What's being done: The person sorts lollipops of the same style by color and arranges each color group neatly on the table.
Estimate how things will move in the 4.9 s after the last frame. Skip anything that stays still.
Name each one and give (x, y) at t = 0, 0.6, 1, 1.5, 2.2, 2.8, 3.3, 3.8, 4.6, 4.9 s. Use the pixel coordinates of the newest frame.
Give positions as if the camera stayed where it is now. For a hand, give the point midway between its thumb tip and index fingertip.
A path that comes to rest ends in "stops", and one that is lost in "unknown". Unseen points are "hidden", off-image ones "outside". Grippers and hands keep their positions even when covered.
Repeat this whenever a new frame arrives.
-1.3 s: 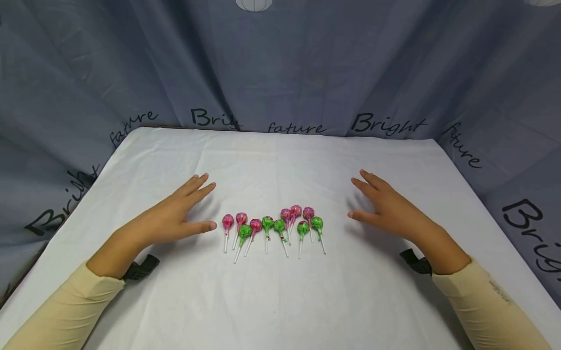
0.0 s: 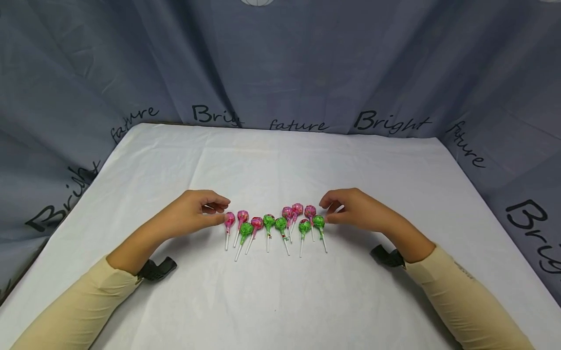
pink lollipop: (230, 223) (230, 223) (229, 223) (232, 222) (231, 215) (229, 181) (235, 155) (238, 154) stops
left hand: (234, 212) (235, 217) (235, 219) (238, 220) (239, 213) (238, 177) (243, 150) (245, 148) stops

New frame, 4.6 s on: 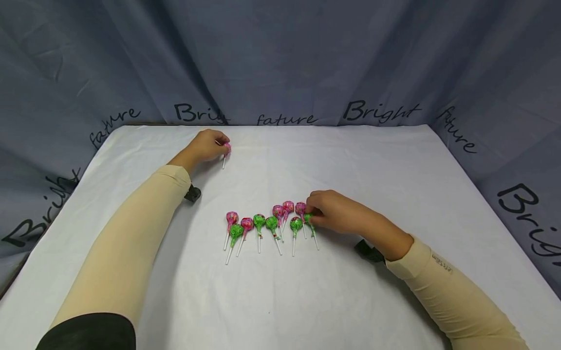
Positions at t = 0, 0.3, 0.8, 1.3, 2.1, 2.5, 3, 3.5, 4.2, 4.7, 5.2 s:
green lollipop: (309, 222) (309, 221) (309, 222) (309, 223) (308, 223) (308, 223) (309, 222) (308, 223) (293, 199) (258, 173) (232, 171)
left hand: (236, 145) (235, 146) (230, 146) (237, 179) (239, 220) stops
right hand: (316, 222) (316, 222) (315, 222) (315, 222) (314, 221) (316, 219) (317, 218) (314, 220) (301, 197) (265, 172) (239, 168)

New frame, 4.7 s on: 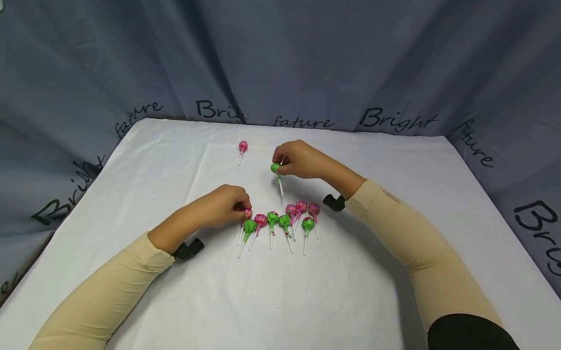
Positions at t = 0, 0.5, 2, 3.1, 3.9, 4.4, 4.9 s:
green lollipop: (276, 171) (249, 168) (238, 171) stops
right hand: (282, 171) (256, 166) (245, 166) (302, 184) (317, 212) (322, 217) (325, 218)

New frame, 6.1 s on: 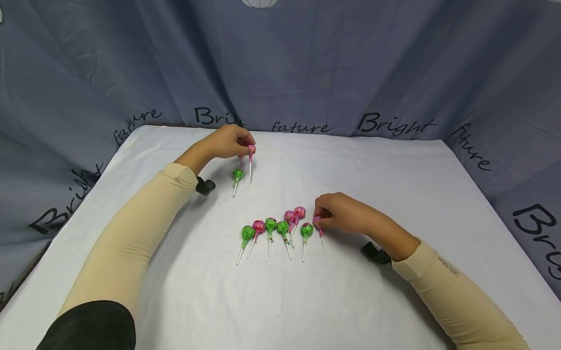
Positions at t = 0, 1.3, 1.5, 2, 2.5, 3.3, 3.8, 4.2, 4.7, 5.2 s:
green lollipop: (247, 235) (247, 235) (247, 235) (247, 235) (247, 235) (247, 235) (249, 234) (249, 235) (248, 219) (251, 191)
left hand: (260, 151) (264, 150) (263, 149) (263, 153) (264, 148) (261, 206) (257, 233) (257, 234) (255, 219) (259, 190)

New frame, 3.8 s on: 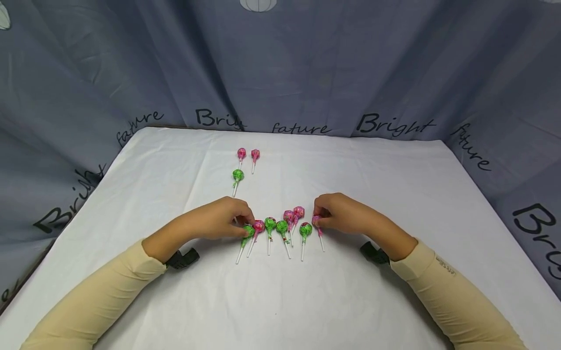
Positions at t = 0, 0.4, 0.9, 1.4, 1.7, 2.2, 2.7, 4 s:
green lollipop: (248, 233) (248, 234) (248, 219) (251, 191) (253, 181) (254, 176) (253, 178) hidden
left hand: (256, 232) (255, 233) (254, 218) (258, 190) (261, 179) (263, 173) (262, 174) (263, 187)

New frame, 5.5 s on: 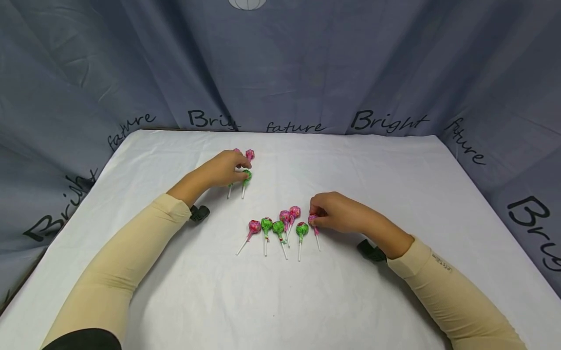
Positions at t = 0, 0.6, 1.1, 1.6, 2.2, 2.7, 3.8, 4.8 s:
pink lollipop: (313, 223) (313, 223) (312, 223) (313, 224) (312, 216) (302, 188) (262, 160) (260, 159)
left hand: (257, 173) (266, 208) (266, 228) (262, 229) stops
right hand: (319, 222) (320, 222) (319, 223) (319, 222) (318, 216) (308, 187) (268, 156) (265, 153)

